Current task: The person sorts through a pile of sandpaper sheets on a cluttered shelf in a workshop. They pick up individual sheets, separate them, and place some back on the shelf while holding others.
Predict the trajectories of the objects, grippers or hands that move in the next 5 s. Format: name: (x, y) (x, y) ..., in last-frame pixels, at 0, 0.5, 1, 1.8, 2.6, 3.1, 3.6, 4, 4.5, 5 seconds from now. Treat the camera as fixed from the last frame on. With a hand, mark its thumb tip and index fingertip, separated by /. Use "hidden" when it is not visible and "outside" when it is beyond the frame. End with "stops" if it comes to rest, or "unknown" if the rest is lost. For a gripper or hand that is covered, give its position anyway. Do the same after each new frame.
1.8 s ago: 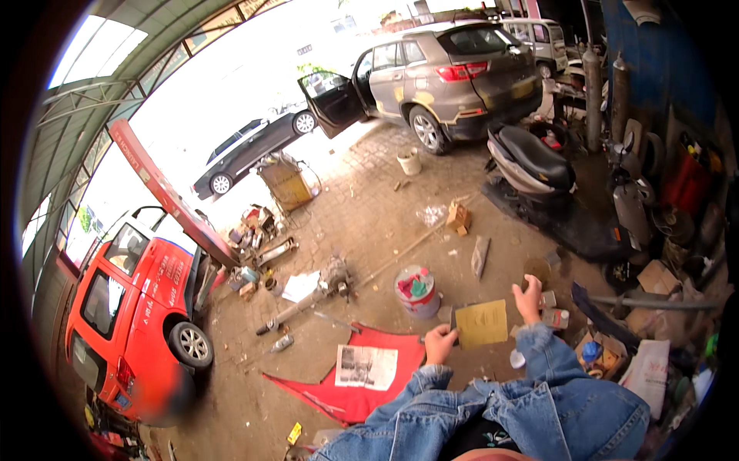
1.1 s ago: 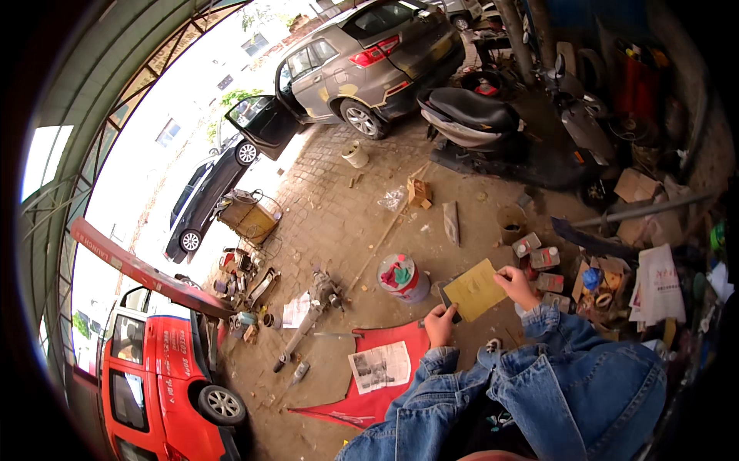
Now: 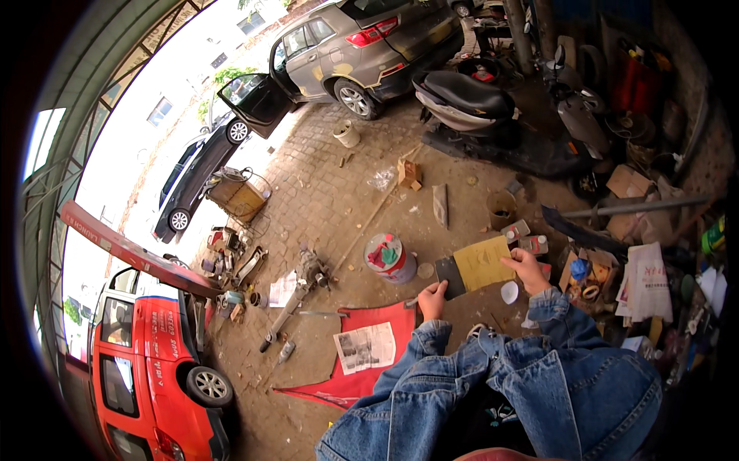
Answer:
yellow-backed sandpaper sheet: (484, 263) (486, 264) (565, 85) (499, 213) (483, 225) (485, 223) (506, 224) (556, 245) (610, 309) (616, 315)
small dark sandpaper sheet: (450, 277) (454, 276) (440, 228) (451, 216) (456, 227) (458, 208) hidden hidden hidden hidden
left hand: (444, 281)/(443, 293) (447, 281)/(445, 293) (423, 238)/(422, 251) (439, 225)/(442, 233) (458, 234)/(464, 242) (469, 233)/(473, 237) (489, 231)/(490, 238) (541, 245)/(545, 246) (598, 299)/(598, 303) (603, 307)/(602, 308)
right hand: (502, 258)/(505, 260) (505, 260)/(509, 263) (585, 118)/(591, 120) (519, 214)/(521, 215) (500, 217)/(499, 218) (504, 215)/(504, 214) (524, 221)/(533, 218) (609, 257)/(620, 259) unknown

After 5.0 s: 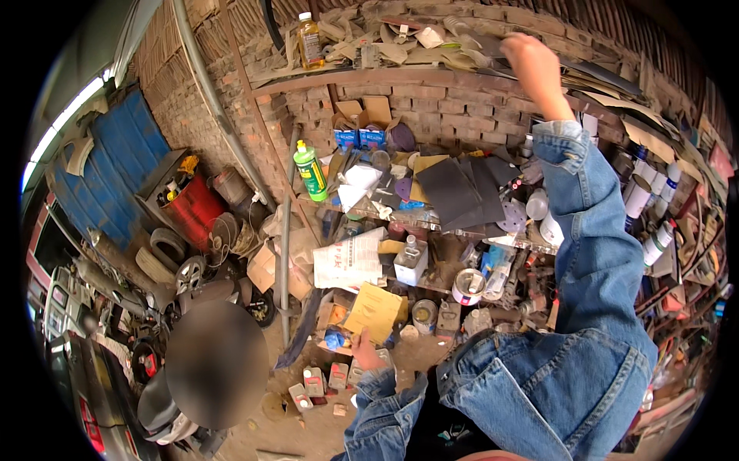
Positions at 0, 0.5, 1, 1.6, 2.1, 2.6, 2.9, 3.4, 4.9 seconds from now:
yellow-backed sandpaper sheet: (373, 312) (352, 332) (302, 381) (306, 439) (284, 453) outside outside outside outside
paint-spotted gray sandpaper sheet: (491, 46) (427, 84) (271, 269) (229, 400) hidden hidden hidden hidden hidden
worn yellow-backed sandpaper sheet: hidden (410, 50) (243, 255) (205, 408) (234, 454) (237, 455) (240, 448) (270, 435) (257, 460)
left hand: (365, 329)/(367, 328) (345, 351)/(347, 345) (305, 399)/(305, 393) (300, 452)/(291, 451) outside (302, 460)/(289, 457) (299, 460)/(287, 458) outside outside
right hand: (510, 51)/(511, 47) (455, 86)/(450, 87) (291, 231)/(292, 238) (249, 392)/(234, 389) (269, 433)/(232, 442) (254, 436)/(226, 438) (250, 432)/(226, 433) (262, 434)/(255, 437) (280, 443)/(266, 454)

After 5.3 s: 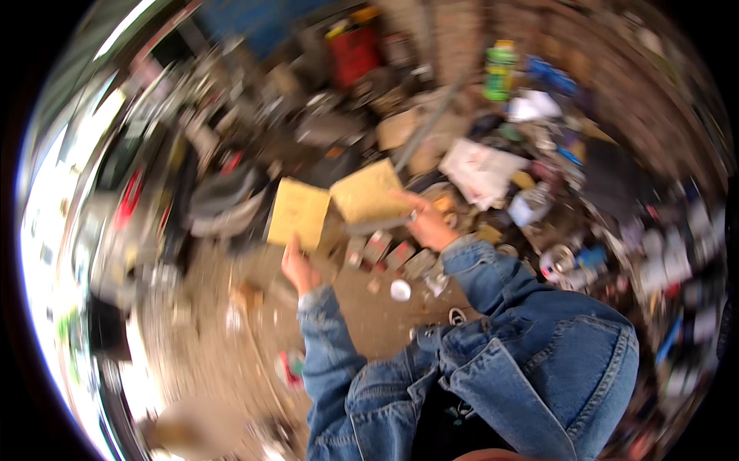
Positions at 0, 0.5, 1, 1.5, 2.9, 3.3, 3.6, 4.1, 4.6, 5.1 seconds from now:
yellow-backed sandpaper sheet: (298, 213) (558, 47) (635, 45) hidden hidden hidden hidden hidden hidden hidden
paint-spotted gray sandpaper sheet: hidden (553, 240) (579, 241) (558, 202) (355, 225) (363, 224) (371, 219) (383, 212) (400, 195) (394, 199)
worn yellow-backed sandpaper sheet: (369, 191) (571, 224) (596, 228) (570, 176) hidden hidden hidden hidden hidden hidden
left hand: (294, 232)/(299, 230) (533, 54)/(538, 52) (625, 28)/(615, 38) (528, 160)/(547, 146) (334, 230)/(332, 237) (343, 228)/(337, 236) (348, 226)/(343, 229) (325, 219)/(333, 208) (319, 223)/(337, 219) (357, 215)/(363, 213)
right hand: (406, 215)/(394, 195) (569, 263)/(575, 245) (590, 264)/(596, 249) (577, 217)/(580, 195) (378, 210)/(379, 197) (379, 208)/(379, 195) (388, 208)/(399, 209) (403, 202)/(404, 206) (433, 209)/(418, 196) (440, 183)/(425, 138)

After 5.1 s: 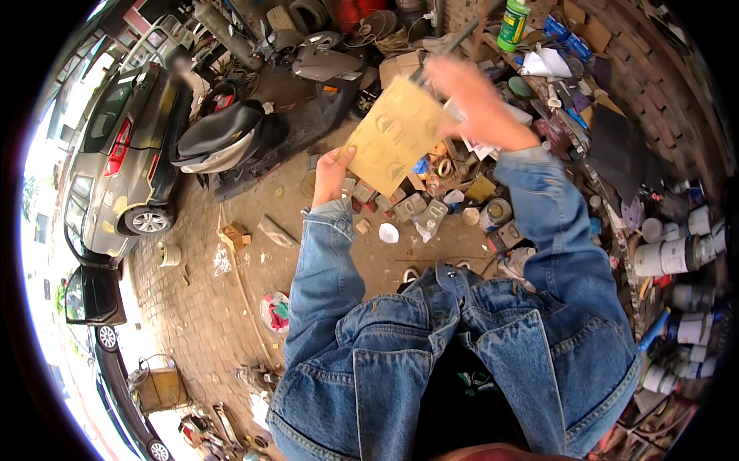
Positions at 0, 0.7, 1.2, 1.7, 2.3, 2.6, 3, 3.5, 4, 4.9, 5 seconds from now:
paint-spotted gray sandpaper sheet: (394, 134) (372, 159) (360, 158) (380, 153) (448, 162) (542, 173) (581, 193) (486, 146) (354, 176) (542, 192) (571, 210)
left hand: (353, 149)/(360, 147) (332, 165)/(327, 167) (327, 165)/(324, 171) (343, 155)/(340, 161) (433, 139)/(435, 142) (520, 157)/(518, 157) (566, 146)/(559, 143) (474, 142)/(472, 142) (342, 175)/(338, 179) (521, 178)/(521, 168) (549, 179)/(550, 171)
right hand: (448, 118)/(437, 68) (391, 202)/(388, 184) (400, 161)/(412, 130) (396, 174)/(395, 142) (491, 184)/(530, 157) (538, 211)/(550, 190) (589, 203)/(587, 206) (547, 126)/(560, 119) (396, 131)/(398, 111) (558, 199)/(563, 199) (584, 223)/(587, 225)

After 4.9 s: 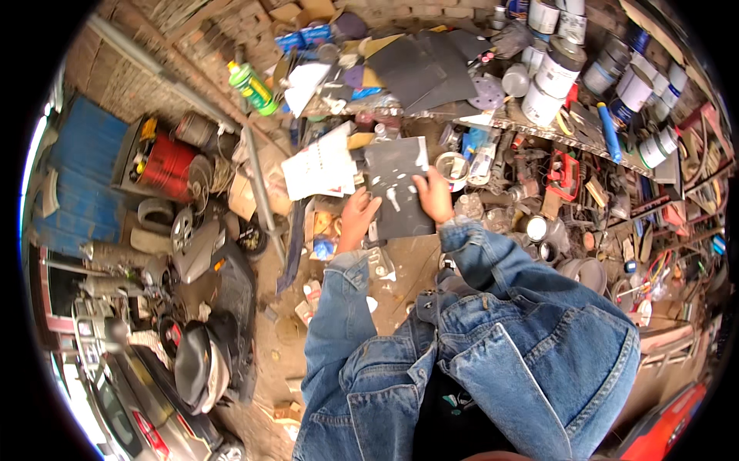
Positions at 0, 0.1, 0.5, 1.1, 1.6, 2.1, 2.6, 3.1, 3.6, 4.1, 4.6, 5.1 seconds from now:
paint-spotted gray sandpaper sheet: (400, 188) (435, 170) (489, 157) (465, 132) (438, 115) (448, 107) (442, 108) (407, 88) (420, 91) (414, 86) (391, 82) hidden
stack of dark sandpaper sheets: (406, 71) (406, 71) (405, 64) (361, 73) (397, 70) (364, 73) (373, 70) (383, 64) (397, 85) (389, 80) (382, 85) (387, 89)
black and yellow sandpaper sheet: hidden hidden hidden hidden hidden (340, 72) (342, 68) (371, 65) (369, 71) (368, 77) (367, 83) (349, 102)
left hand: (374, 199)/(368, 190) (394, 171)/(388, 163) (419, 101)/(411, 78) (351, 101)/(352, 98) (390, 114)/(384, 96) (350, 100)/(349, 98) (350, 96)/(351, 99) (369, 108)/(366, 92) (396, 129)/(396, 103) (411, 119)/(383, 98) (389, 109)/(370, 99) (338, 118)/(345, 115)
right hand: (415, 178)/(419, 172) (455, 165)/(460, 161) (506, 157)/(508, 153) (482, 129)/(488, 133) (456, 110)/(464, 114) (467, 103)/(475, 108) (461, 103)/(469, 109) (421, 81)/(429, 83) (424, 80)/(423, 89) (416, 84)/(415, 94) (398, 86)/(402, 98) (403, 81)/(410, 87)

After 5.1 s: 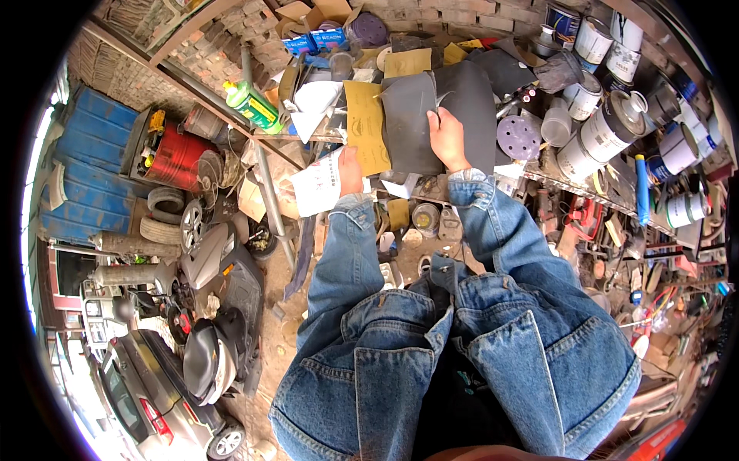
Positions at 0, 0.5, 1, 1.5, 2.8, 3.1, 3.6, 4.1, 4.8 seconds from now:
stack of dark sandpaper sheets: (411, 122) (435, 115) (531, 133) (540, 157) (546, 136) (540, 111) (543, 123) (530, 129) (524, 127)
black and yellow sandpaper sheet: (366, 128) (368, 127) (411, 98) outside hidden hidden hidden hidden hidden
left hand: (353, 148)/(361, 142) (352, 144)/(359, 139) (425, 122)/(407, 107) (454, 135)/(438, 116) (516, 146)/(522, 134) (549, 203)/(556, 181) (553, 213)/(558, 192) (499, 149)/(503, 138) (502, 164)/(505, 153)
right hand: (430, 111)/(437, 118) (463, 104)/(464, 98) (562, 147)/(555, 138) (565, 176)/(560, 161) (495, 138)/(506, 116) (495, 134)/(507, 112) (496, 134)/(507, 114) (500, 138)/(500, 121) (508, 138)/(493, 122)

